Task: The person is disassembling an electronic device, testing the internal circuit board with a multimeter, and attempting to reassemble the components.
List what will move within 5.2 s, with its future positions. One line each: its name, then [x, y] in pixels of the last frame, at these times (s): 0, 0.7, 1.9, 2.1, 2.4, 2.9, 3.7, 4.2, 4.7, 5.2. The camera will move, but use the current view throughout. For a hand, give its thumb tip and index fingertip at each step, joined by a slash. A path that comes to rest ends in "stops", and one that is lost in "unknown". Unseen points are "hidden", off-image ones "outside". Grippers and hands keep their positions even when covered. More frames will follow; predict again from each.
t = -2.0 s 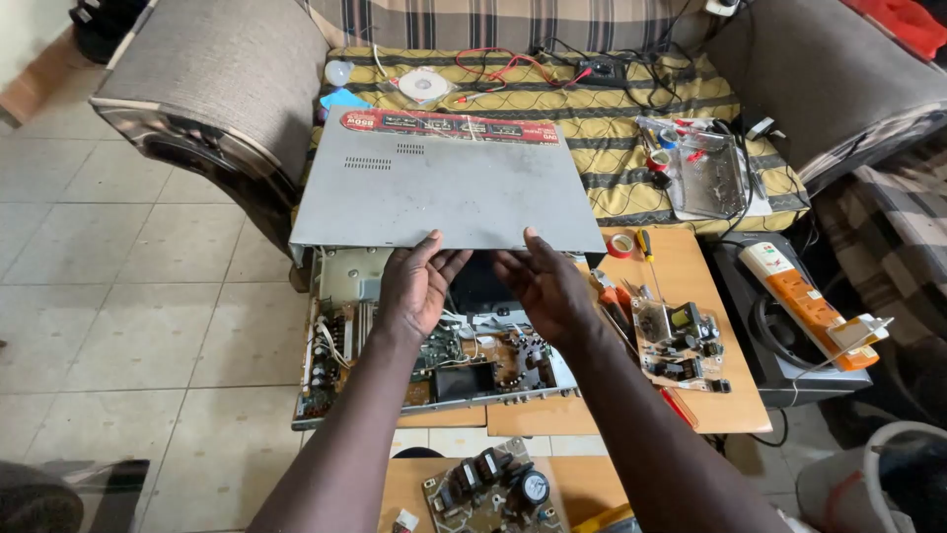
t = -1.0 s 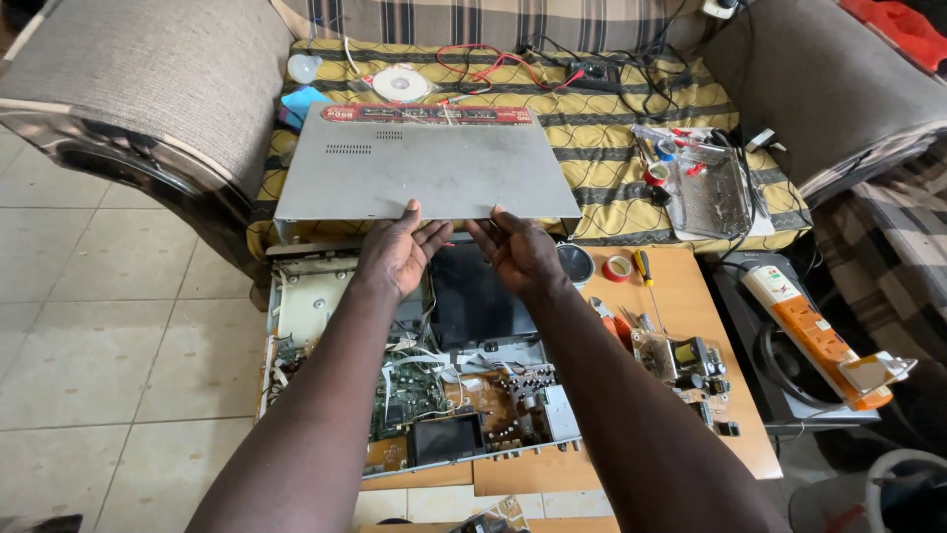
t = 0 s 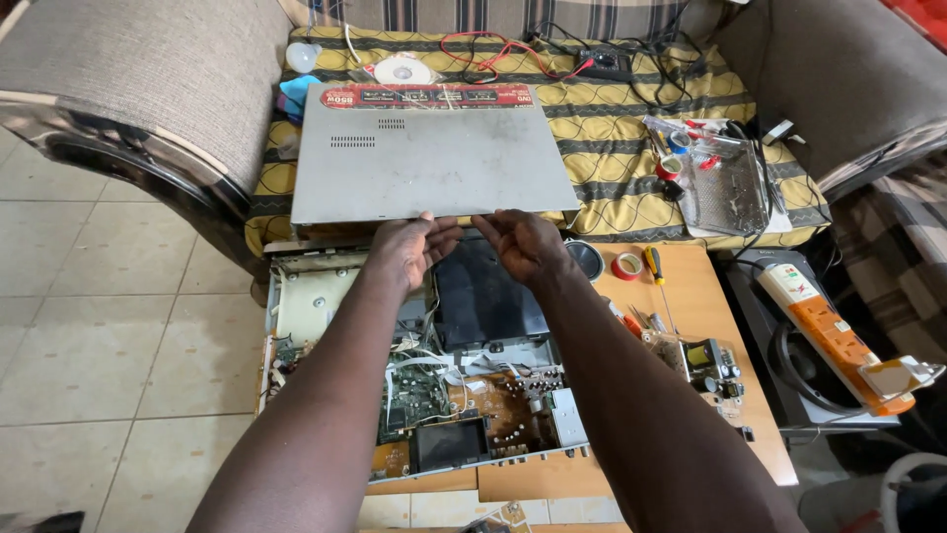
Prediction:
left hand: [427, 209]/[448, 220] [371, 275]/[380, 275] outside outside outside outside outside outside outside outside
right hand: [499, 207]/[497, 210] [555, 287]/[548, 280] outside outside outside outside outside outside outside outside

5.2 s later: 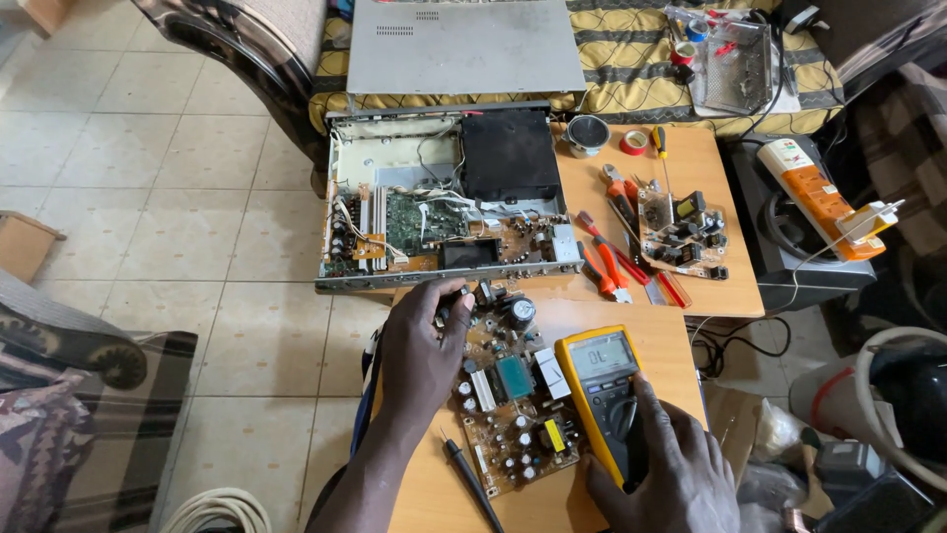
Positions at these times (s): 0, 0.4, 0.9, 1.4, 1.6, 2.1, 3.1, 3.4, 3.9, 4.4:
yellow multimeter: [614, 412] [642, 407] [611, 414] [615, 414] [615, 414] [615, 414] [625, 403] [755, 332] [731, 299] [719, 282]
black multimeter probe: [469, 480] [469, 480] [469, 480] [469, 526] [567, 479] [698, 419] hidden hidden hidden hidden
small brown circuit board with yellow transformer: [682, 232] [682, 232] [682, 232] [682, 232] [682, 232] [682, 232] [682, 232] [682, 232] [682, 232] [676, 209]
right hand: [589, 466]/[643, 370] [619, 453]/[666, 369] [593, 452]/[643, 383] [550, 521]/[542, 505] [579, 524]/[558, 507] [687, 434]/[686, 434] [602, 454]/[665, 369] [717, 358]/[799, 325] [719, 319]/[763, 305] [700, 301]/[759, 291]

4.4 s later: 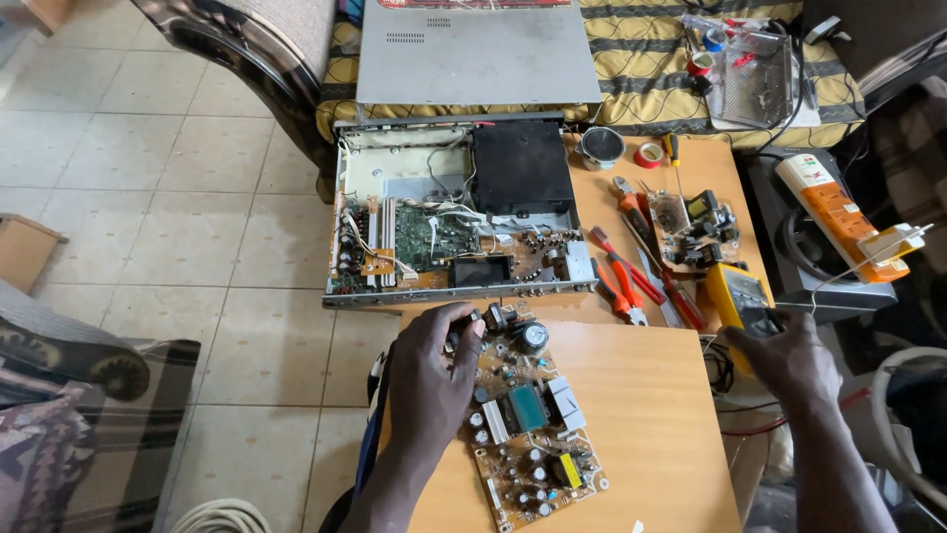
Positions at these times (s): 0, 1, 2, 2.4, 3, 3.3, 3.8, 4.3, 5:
large brown power supply board with teal transformer: [525, 415] [525, 415] [525, 415] [525, 415] [525, 415] [525, 415] [525, 426] [525, 442] [530, 444]
yellow multimeter: [744, 314] [755, 267] stops
long screwdriver with red handle: [670, 289] [670, 289] [681, 256] [679, 257] [682, 271] [646, 350] [602, 394] [597, 396] [619, 244]
small brown circuit board with yellow transformer: [695, 231] [698, 205] stops
left hand: [479, 329]/[471, 309] [487, 327]/[479, 307] [484, 326]/[478, 307] [485, 328]/[479, 307] [484, 328]/[476, 306] [476, 327]/[474, 309] [442, 325]/[461, 313] [445, 328]/[471, 330] [330, 282]/[327, 284]
right hand: [721, 329]/[782, 319] [732, 269]/[785, 264] [691, 274]/[697, 271] [687, 260]/[671, 253] [684, 288]/[684, 278] [638, 370]/[623, 360] [565, 416]/[576, 399] [580, 407]/[587, 431] [601, 253]/[596, 250]

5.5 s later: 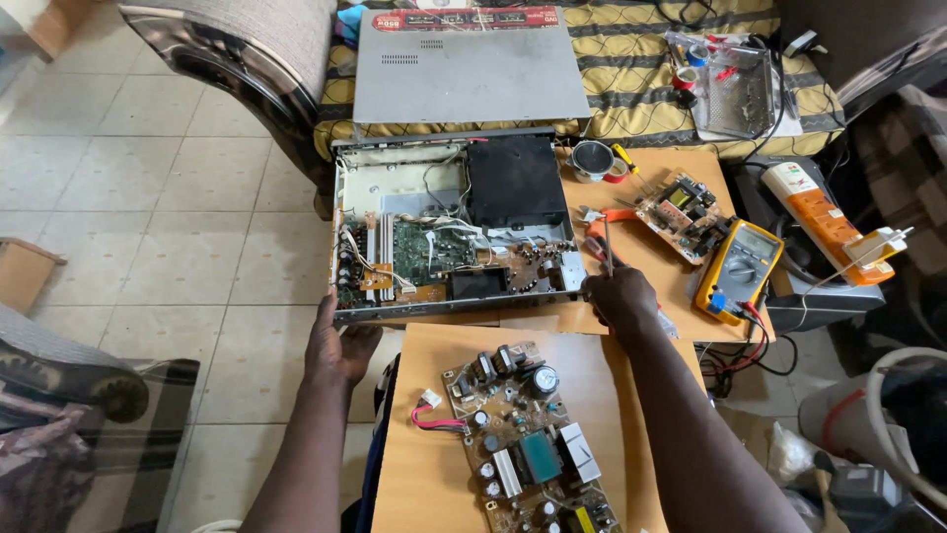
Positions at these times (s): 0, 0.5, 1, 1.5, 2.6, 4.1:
open DVD player chassis: [453, 227] [449, 228] [451, 228] [451, 225] [526, 289] [637, 326]
long screwdriver with red handle: [610, 269] [607, 264] [615, 264] [612, 277] [746, 414] hidden
left hand: [332, 288]/[347, 310] [342, 299]/[341, 310] [353, 296]/[364, 304] [316, 269]/[330, 287] [324, 317]/[331, 314] [450, 275]/[447, 267]
right hand: [593, 286]/[599, 281] [585, 289]/[592, 289] [590, 276]/[590, 288] [586, 246]/[586, 265] [745, 363]/[717, 411] [650, 482]/[708, 491]

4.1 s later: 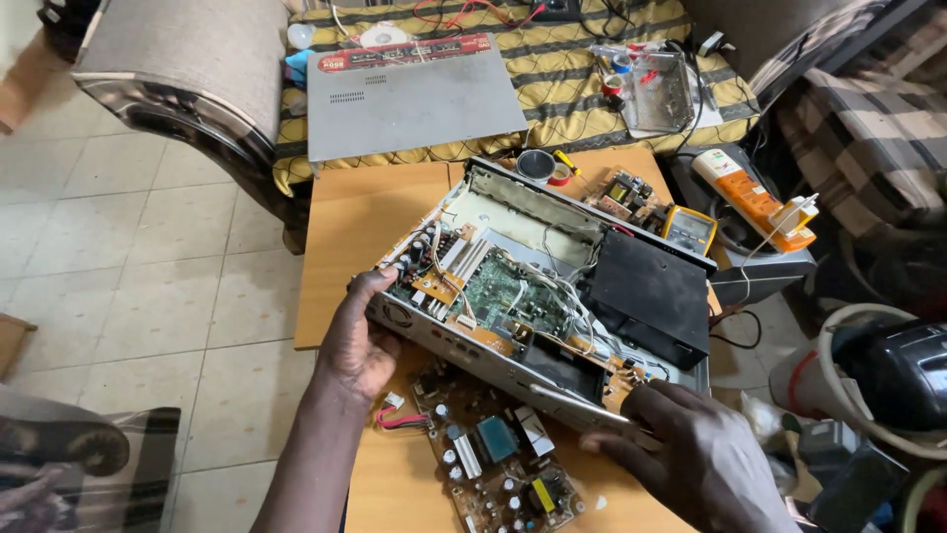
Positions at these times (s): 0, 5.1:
open DVD player chassis: [545, 296] [528, 423]
large brown power supply board with teal transformer: [494, 444] [454, 326]
left hand: [388, 277]/[390, 273] [458, 307]/[441, 302]
right hand: [591, 442]/[644, 443] outside/[554, 520]

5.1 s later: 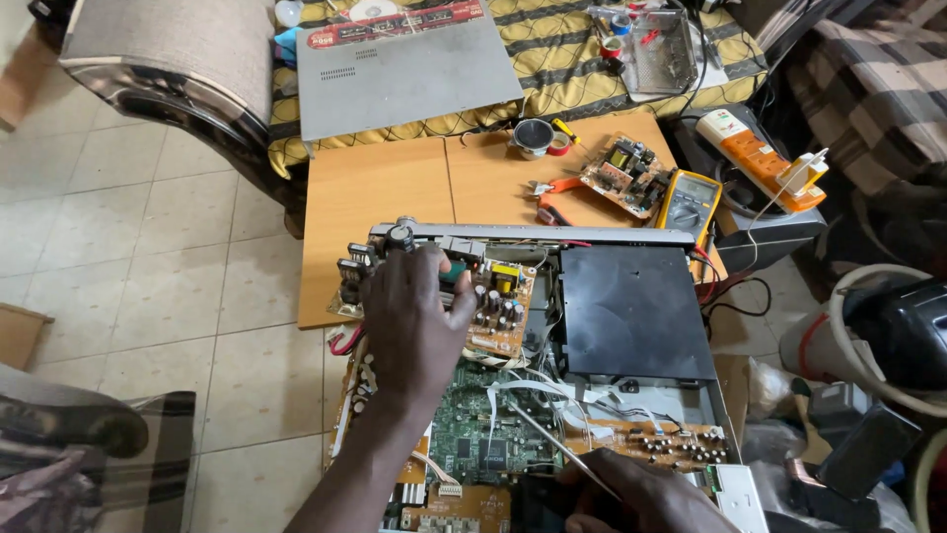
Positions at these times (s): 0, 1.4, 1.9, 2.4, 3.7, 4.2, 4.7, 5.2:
large brown power supply board with teal transformer: [451, 293] [429, 317] [429, 317] [429, 317] [429, 317] [429, 317] [429, 317] [425, 330]
long screwdriver with red handle: [599, 480] hidden hidden [587, 497] [638, 383] [634, 381] [609, 337] [611, 322]
left hand: [457, 276]/[440, 272] [311, 378]/[323, 380] [333, 399]/[347, 393] [363, 432]/[367, 420] [385, 432]/[375, 413] [388, 433]/[375, 416] [392, 436]/[373, 413] [355, 376]/[334, 358]

